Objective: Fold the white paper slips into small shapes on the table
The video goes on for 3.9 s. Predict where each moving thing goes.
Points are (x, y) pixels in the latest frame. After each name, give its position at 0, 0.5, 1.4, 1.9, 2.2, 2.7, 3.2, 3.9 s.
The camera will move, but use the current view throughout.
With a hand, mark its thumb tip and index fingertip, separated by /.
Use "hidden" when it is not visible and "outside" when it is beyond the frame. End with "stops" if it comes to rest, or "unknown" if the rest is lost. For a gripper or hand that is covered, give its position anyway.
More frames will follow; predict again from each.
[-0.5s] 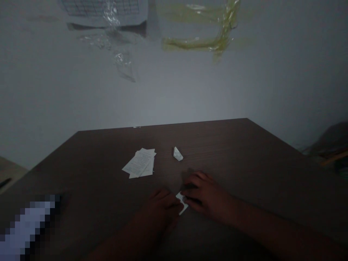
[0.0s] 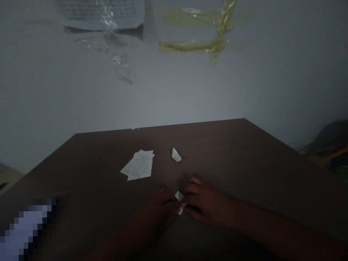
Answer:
left hand: (173, 208)/(180, 211) (172, 207)/(179, 209) (166, 197)/(171, 202) (167, 198)/(168, 202) (169, 198)/(169, 207) (171, 203)/(175, 202) (176, 207)/(179, 210) (174, 209)/(178, 212)
right hand: (183, 211)/(182, 207) (184, 204)/(185, 207) (184, 196)/(184, 200) (185, 193)/(187, 198) (186, 195)/(188, 196) (187, 198)/(189, 201) (182, 200)/(183, 207) (180, 203)/(179, 203)

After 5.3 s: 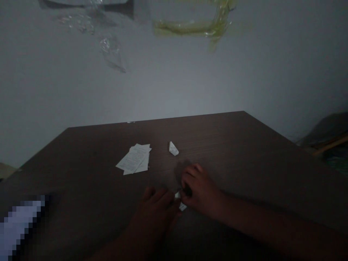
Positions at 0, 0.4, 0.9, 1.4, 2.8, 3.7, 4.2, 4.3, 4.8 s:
folded white paper slip: (181, 201) (182, 198) (174, 189) (173, 191) (176, 188) (176, 191) (178, 204) (177, 206) (177, 203)
left hand: (176, 208)/(179, 205) (176, 207)/(177, 207) (167, 204)/(175, 197) (161, 204)/(173, 192) (169, 208)/(175, 193) (167, 197)/(171, 197) (166, 198)/(172, 203) (166, 197)/(171, 201) (173, 213)/(173, 209)
right hand: (180, 193)/(181, 190) (183, 180)/(185, 180) (185, 203)/(176, 202) (185, 216)/(179, 211) (185, 198)/(180, 196) (183, 202)/(180, 196) (184, 213)/(179, 204) (186, 216)/(177, 204) (179, 216)/(181, 209)

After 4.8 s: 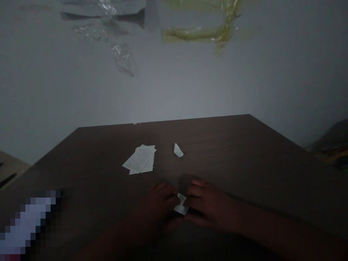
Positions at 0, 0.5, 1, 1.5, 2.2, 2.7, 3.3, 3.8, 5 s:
folded white paper slip: (181, 204) (181, 200) (182, 200) (181, 200) (181, 200) (180, 200) (178, 199) (180, 192) (182, 192)
left hand: (177, 214)/(177, 210) (171, 203)/(174, 210) (171, 205)/(174, 207) (171, 202)/(173, 207) (170, 203)/(179, 193) (170, 202)/(179, 194) (166, 203)/(179, 195) (171, 202)/(178, 194) (174, 202)/(180, 194)
right hand: (183, 217)/(185, 210) (187, 205)/(190, 208) (186, 202)/(188, 206) (186, 199)/(184, 200) (185, 203)/(181, 201) (184, 202)/(181, 201) (184, 211)/(178, 196) (187, 211)/(177, 200) (191, 202)/(182, 196)

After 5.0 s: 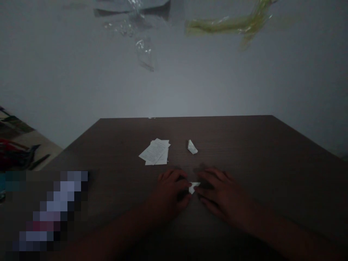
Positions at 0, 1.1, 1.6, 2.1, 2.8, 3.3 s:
left hand: (185, 196)/(191, 189) (186, 194)/(192, 186) (184, 192)/(191, 185) (185, 194)/(191, 186) (184, 188)/(188, 185) (194, 193)/(193, 190)
right hand: (202, 198)/(193, 191) (201, 196)/(193, 191) (203, 197)/(195, 194) (202, 194)/(193, 191) (203, 183)/(202, 189) (194, 190)/(194, 189)

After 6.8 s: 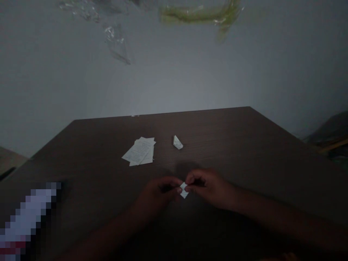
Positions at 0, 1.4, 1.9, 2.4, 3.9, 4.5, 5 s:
right hand: (184, 190)/(186, 190) (185, 198)/(181, 197) (188, 205)/(187, 204) (189, 213)/(189, 214) (189, 192)/(187, 196) (184, 188)/(184, 187) (184, 190)/(184, 194)

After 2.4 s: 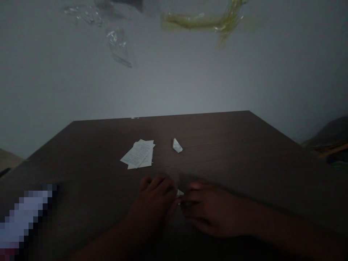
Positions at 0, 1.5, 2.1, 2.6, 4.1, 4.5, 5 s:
folded white paper slip: (179, 195) (184, 197) (182, 190) (186, 194) (180, 181) (180, 181) (180, 186)
left hand: (174, 197)/(176, 195) (178, 202)/(188, 194) (182, 194)/(180, 198) (183, 195)/(183, 202) (168, 182)/(167, 186) (167, 182)/(167, 184) (174, 193)/(175, 195)
right hand: (188, 217)/(188, 219) (188, 196)/(186, 200) (183, 192)/(183, 190) (183, 194)/(183, 198) (188, 182)/(189, 183) (186, 180)/(191, 183) (187, 186)/(189, 188)

